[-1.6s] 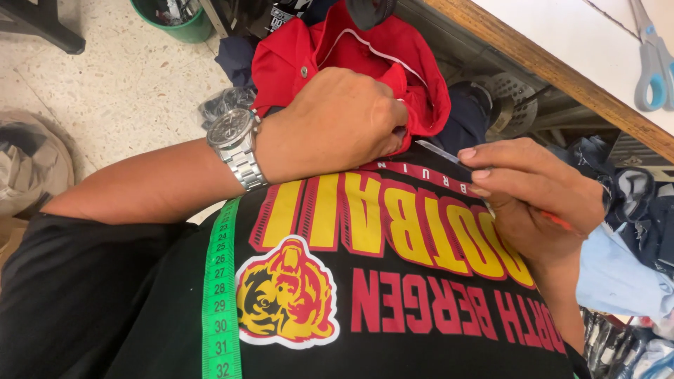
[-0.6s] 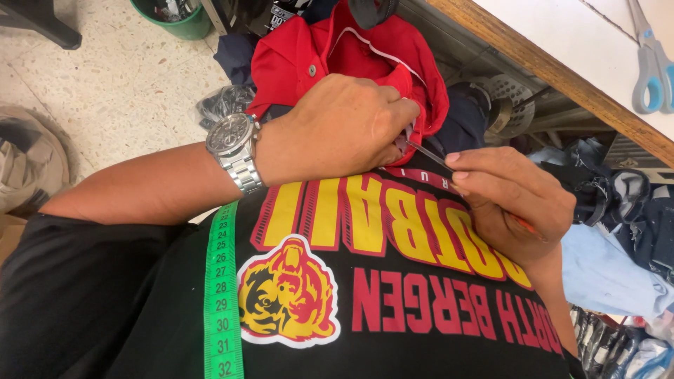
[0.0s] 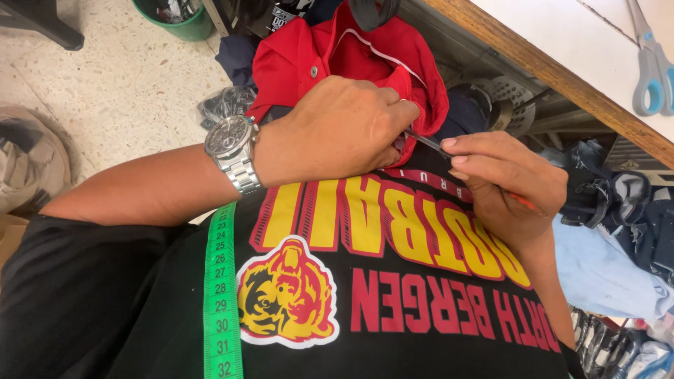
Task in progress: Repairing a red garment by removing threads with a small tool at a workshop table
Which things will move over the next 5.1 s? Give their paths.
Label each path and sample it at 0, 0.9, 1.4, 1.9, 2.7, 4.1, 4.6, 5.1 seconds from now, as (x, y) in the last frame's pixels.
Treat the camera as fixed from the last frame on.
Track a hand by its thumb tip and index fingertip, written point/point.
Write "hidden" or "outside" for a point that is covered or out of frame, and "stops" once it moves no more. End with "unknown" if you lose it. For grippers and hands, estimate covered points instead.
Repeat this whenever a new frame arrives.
thin blade tool with red handle: (474, 173) (424, 108) (476, 126) (508, 126) (519, 174) (536, 174) (490, 178) (499, 185)
left hand: (396, 151)/(392, 122) (347, 132)/(358, 128) (403, 134)/(398, 144) (412, 151)/(397, 145) (409, 159)/(408, 136) stops
right hand: (458, 164)/(455, 168) (403, 125)/(402, 108) (450, 141)/(448, 132) (529, 174)/(515, 133) (496, 169)/(483, 152) (516, 181)/(527, 152) (469, 187)/(472, 172) (470, 192)/(475, 179)

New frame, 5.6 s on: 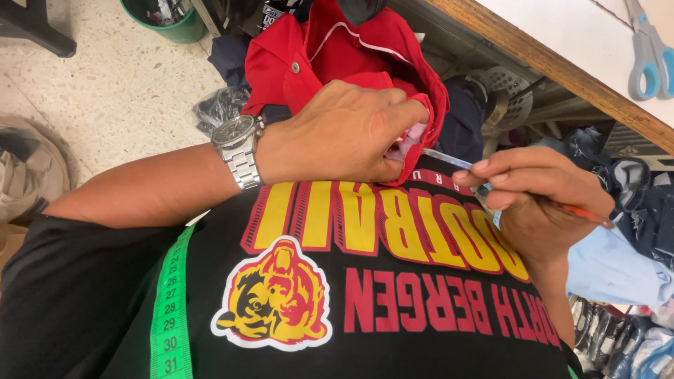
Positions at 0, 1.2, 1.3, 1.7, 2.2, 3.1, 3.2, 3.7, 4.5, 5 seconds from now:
thin blade tool with red handle: (516, 187) (498, 168) (498, 168) (497, 170) (500, 148) (488, 151) (487, 151) (491, 151) (496, 154) (487, 148)
left hand: (399, 160)/(408, 124) (399, 154)/(413, 117) (399, 154)/(413, 117) (403, 157)/(413, 118) (397, 170)/(420, 113) (398, 165)/(420, 110) (398, 165)/(420, 110) (399, 167)/(421, 110) (397, 169)/(416, 107) (394, 177)/(409, 98)
right hand: (486, 197)/(491, 182) (480, 181)/(480, 167) (478, 180)/(479, 166) (476, 182)/(479, 169) (510, 159)/(504, 143) (483, 152)/(480, 140) (483, 151)/(480, 140) (488, 151)/(483, 139) (505, 162)/(499, 150) (500, 156)/(494, 140)

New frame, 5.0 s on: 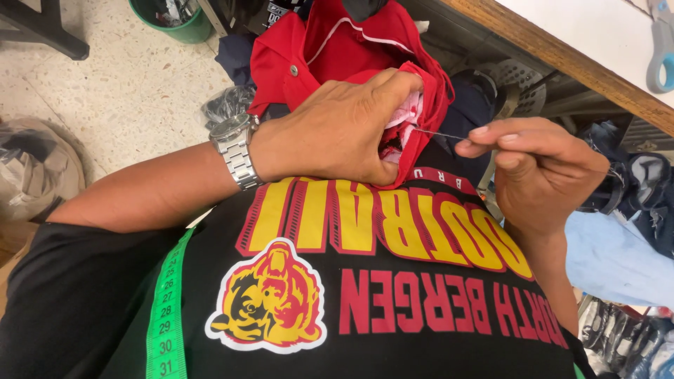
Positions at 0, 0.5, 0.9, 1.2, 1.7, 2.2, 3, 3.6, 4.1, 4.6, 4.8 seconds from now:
red garment with white piping: (352, 61) (348, 61) (351, 62) (352, 56) (354, 42) (337, 33) (334, 40) (344, 34) (341, 44) (337, 46) (338, 49)
thin blade tool with red handle: (493, 146) (484, 138) (487, 135) (527, 75) (468, 12) (442, 52) (441, 53) (441, 53) (492, 57) (468, 83) (409, 112)
left hand: (397, 176)/(413, 95) (396, 177)/(409, 105) (396, 162)/(411, 107) (364, 134)/(358, 109) (338, 115)/(319, 103) (333, 81)/(304, 94) (352, 94)/(334, 113) (357, 104)/(307, 103) (361, 115)/(315, 110) (366, 130)/(334, 126) (361, 129)/(326, 126)
right hand: (506, 155)/(500, 138) (494, 149)/(489, 132) (527, 145)/(514, 139) (541, 117)/(532, 88) (451, 27)/(445, 31) (447, 121)/(433, 66) (376, 88)/(370, 76) (403, 73)/(418, 57) (452, 52)/(445, 73) (431, 71)/(418, 84) (420, 78)/(398, 92)

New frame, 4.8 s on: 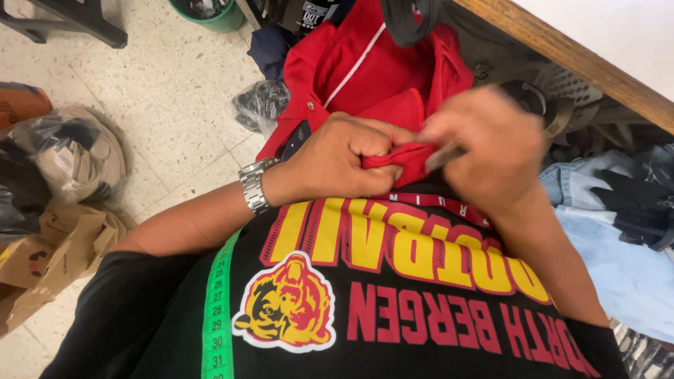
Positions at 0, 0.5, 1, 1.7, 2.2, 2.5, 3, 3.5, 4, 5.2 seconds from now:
red garment with white piping: (374, 89) (384, 91) (387, 92) (406, 86) (409, 87) (399, 73) (409, 61) (418, 75) (400, 89) (395, 105)
thin blade tool with red handle: (444, 157) (490, 140) (459, 150) (556, 114) (602, 100) (637, 67) outside outside outside hidden
scissors with blue-grey handles: outside outside outside outside outside outside outside outside outside (511, 198)
left hand: (393, 171)/(357, 170) (387, 175)/(346, 152) (376, 177)/(352, 166) (370, 165)/(341, 134) (364, 163)/(339, 138) (363, 131)/(339, 121) (413, 119)/(431, 107) (426, 128)/(420, 127) (416, 148)/(407, 155) (420, 169)/(415, 172)
right hand: (460, 122)/(435, 136) (463, 116)/(456, 120) (443, 136)/(435, 128) (506, 92)/(498, 117) (540, 87)/(529, 100) (432, 113)/(431, 104) (431, 118)/(424, 110) outside outside (435, 170)/(446, 169)

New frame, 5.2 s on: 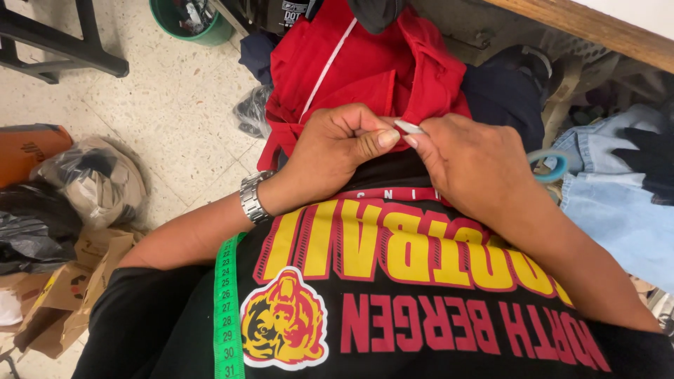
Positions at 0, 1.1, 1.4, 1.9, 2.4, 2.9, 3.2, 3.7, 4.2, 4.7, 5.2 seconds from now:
red garment with white piping: (360, 79) (343, 61) (358, 81) (357, 87) (356, 88) (353, 87) (355, 85) (352, 84) (348, 87) stops
scissors with blue-grey handles: (490, 154) (437, 171) (477, 159) (479, 129) (471, 142) (467, 142) (482, 127) (513, 125) (498, 145) (490, 157) (500, 151)
left hand: (394, 138)/(392, 142) (390, 98)/(409, 104) (407, 145)/(434, 145) (407, 149)/(417, 151) (421, 158)/(419, 152) (413, 155)/(409, 153) (405, 151)/(422, 153) (407, 153)/(410, 148) (409, 150)/(427, 150) (409, 150)/(419, 153) (410, 150)/(419, 152)
right hand: (414, 139)/(428, 137) (391, 191)/(354, 170) (405, 179)/(408, 173) (434, 135)/(432, 118) (414, 156)/(424, 116) (428, 154)/(427, 112) (466, 115)/(444, 113) (459, 116)/(452, 117) (443, 137)/(434, 135) (442, 152)/(440, 150) (427, 149)/(424, 150)

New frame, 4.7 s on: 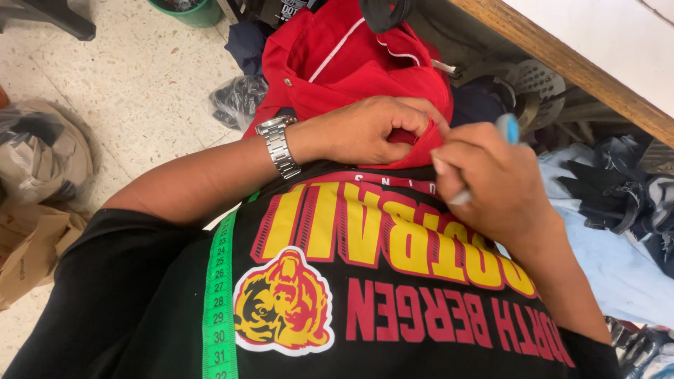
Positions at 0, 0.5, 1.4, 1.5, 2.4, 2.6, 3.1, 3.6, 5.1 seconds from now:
red garment with white piping: (358, 76) (356, 78) (348, 69) (350, 57) (366, 63) (366, 61) (358, 59) stops
scissors with blue-grey handles: (487, 163) (498, 158) (467, 148) (472, 144) (548, 164) (538, 117) (474, 135) (471, 134) (494, 132)
left hand: (409, 150)/(419, 152) (410, 149)/(420, 152) (411, 135)/(407, 135) (407, 140)/(404, 128) (420, 121)/(431, 109) (419, 121)/(434, 105) (424, 121)/(434, 104) (423, 122)/(434, 103) (427, 127)/(439, 113)
right hand: (443, 154)/(440, 152) (429, 150)/(425, 151) (416, 144)/(412, 149) (418, 143)/(420, 143) (628, 111)/(595, 117) (647, 80)/(568, 61) (452, 134)/(461, 137) (442, 133)/(460, 137) (460, 118)/(466, 107)

